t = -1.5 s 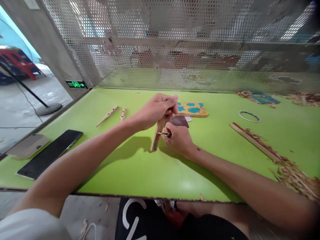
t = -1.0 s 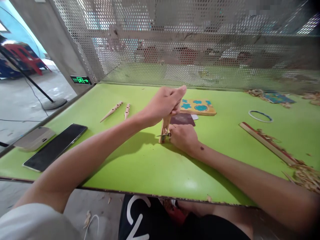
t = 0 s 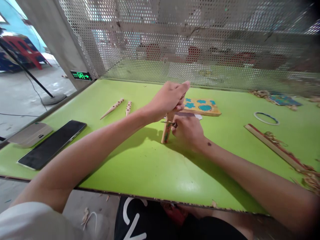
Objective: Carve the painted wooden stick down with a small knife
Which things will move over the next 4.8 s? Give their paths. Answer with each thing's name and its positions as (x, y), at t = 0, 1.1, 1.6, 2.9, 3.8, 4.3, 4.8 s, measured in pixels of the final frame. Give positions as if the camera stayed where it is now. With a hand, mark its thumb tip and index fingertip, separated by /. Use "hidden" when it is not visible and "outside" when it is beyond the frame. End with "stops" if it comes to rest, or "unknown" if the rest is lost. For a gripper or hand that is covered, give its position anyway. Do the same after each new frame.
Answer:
painted wooden stick: (170, 117) (168, 117) (168, 117) (166, 116) (159, 115) (164, 116) (161, 115)
small dark-handled carving knife: (174, 124) (173, 125) (176, 125) (170, 134) (171, 134) (170, 129) (173, 126)
left hand: (198, 79)/(178, 96) (189, 80)/(177, 95) (184, 88)/(188, 88) (175, 89)/(180, 87) (165, 93)/(162, 89) (176, 92)/(174, 91) (168, 91)/(165, 90)
right hand: (176, 125)/(174, 125) (172, 126)/(173, 126) (173, 125)/(174, 126) (171, 132)/(173, 133) (172, 132)/(174, 134) (172, 129)/(172, 130) (173, 126)/(175, 127)

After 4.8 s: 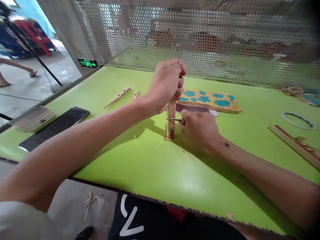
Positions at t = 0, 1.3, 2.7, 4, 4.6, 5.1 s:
small dark-handled carving knife: (182, 121) (181, 124) (178, 126) (187, 128) (177, 128) (177, 138)
left hand: (183, 77)/(181, 74) (194, 79)/(195, 75) (190, 80)/(187, 76) (189, 73)/(187, 71) (193, 53)/(178, 78) (184, 65)/(173, 80)
right hand: (183, 121)/(184, 123) (183, 123)/(183, 125) (182, 125)/(181, 128) (184, 131)/(186, 128) (179, 134)/(176, 131) (180, 141)/(181, 140)

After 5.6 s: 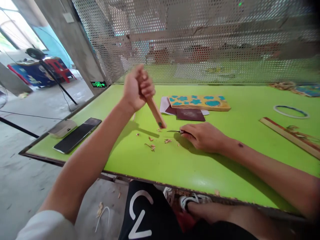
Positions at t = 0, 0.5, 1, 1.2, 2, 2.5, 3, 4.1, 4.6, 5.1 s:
painted wooden stick: (150, 104) (161, 115) (165, 115) (165, 115) (170, 114) (170, 113) (168, 113) (164, 113) (165, 112) (159, 112)
small dark-handled carving knife: (182, 132) (177, 129) (176, 138) (179, 135) (178, 133) (181, 137) (182, 139) (180, 139) (178, 137) (192, 129)
left hand: (147, 65)/(141, 79) (162, 79)/(155, 92) (167, 79)/(159, 92) (168, 79)/(161, 91) (178, 78)/(170, 92) (179, 78)/(172, 92) (175, 84)/(165, 91) (168, 81)/(159, 91) (168, 80)/(160, 91) (152, 77)/(150, 88)
right hand: (183, 135)/(182, 134) (178, 132)/(176, 129) (178, 140)/(179, 139) (178, 138)/(180, 138) (180, 136)/(181, 135) (181, 139)/(183, 139) (182, 142)/(186, 143) (182, 142)/(186, 144) (178, 141)/(182, 142) (190, 132)/(189, 131)

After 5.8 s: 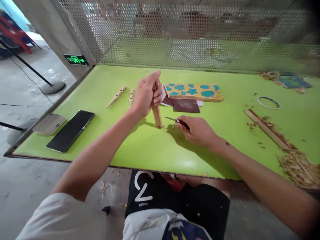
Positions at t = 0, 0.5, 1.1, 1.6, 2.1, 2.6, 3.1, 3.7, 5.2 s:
small dark-handled carving knife: (179, 122) (187, 120) (185, 118) (166, 131) (164, 131) (164, 131) (173, 131) (171, 133) (174, 133)
left hand: (159, 71)/(155, 87) (161, 71)/(154, 84) (150, 76)/(148, 91) (155, 78)/(149, 91) (157, 83)/(149, 92) (158, 83)/(150, 92) (158, 82)/(150, 92) (157, 82)/(149, 93) (159, 82)/(151, 93)
right hand: (177, 124)/(177, 125) (183, 122)/(183, 120) (182, 121)/(181, 121) (167, 133)/(166, 130) (166, 134)/(167, 134) (165, 134)/(167, 132) (172, 135)/(175, 134) (172, 136)/(177, 136) (173, 136)/(177, 136)

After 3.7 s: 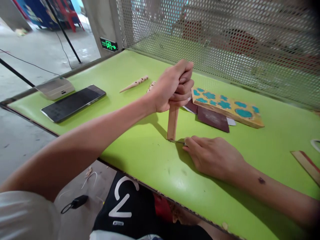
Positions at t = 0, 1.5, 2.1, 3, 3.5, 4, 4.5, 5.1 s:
small dark-handled carving knife: (186, 143) (189, 144) (189, 145) (181, 131) (183, 141) (178, 141) (178, 122) (179, 140)
right hand: (186, 147)/(191, 150) (188, 148)/(191, 149) (188, 148)/(192, 151) (182, 137)/(183, 138) (185, 146)/(189, 149) (179, 145)/(181, 146) (178, 126)/(180, 127) (179, 142)/(184, 145)

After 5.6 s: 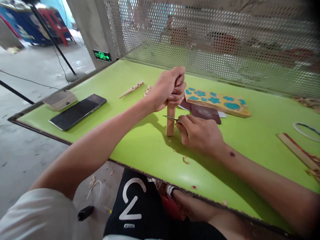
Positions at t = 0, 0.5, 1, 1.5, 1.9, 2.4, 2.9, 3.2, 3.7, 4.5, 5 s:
painted wooden stick: (171, 108) (175, 106) (177, 108) (185, 112) (191, 113) (211, 104) (192, 104) (187, 110) (195, 110) (194, 109) (187, 108)
small dark-handled carving knife: (178, 121) (188, 136) (222, 119) (206, 123) (216, 115) (255, 104) (211, 121) (199, 124) (195, 114) (195, 122) (192, 126)
left hand: (190, 72)/(177, 82) (189, 59)/(184, 81) (199, 66)/(186, 85) (206, 69)/(199, 81) (212, 77)/(210, 75) (200, 110)/(191, 112) (191, 89)/(181, 85) (204, 93)/(203, 77) (213, 97)/(222, 83) (211, 95)/(218, 83) (203, 91)/(207, 77)
right hand: (179, 125)/(181, 127) (187, 138)/(190, 140) (215, 120)/(213, 123) (202, 127)/(198, 125) (210, 119)/(207, 114) (243, 108)/(240, 103) (199, 125)/(201, 127) (196, 127)/(193, 129) (195, 120)/(190, 117) (193, 124)/(193, 129) (190, 128)/(190, 130)

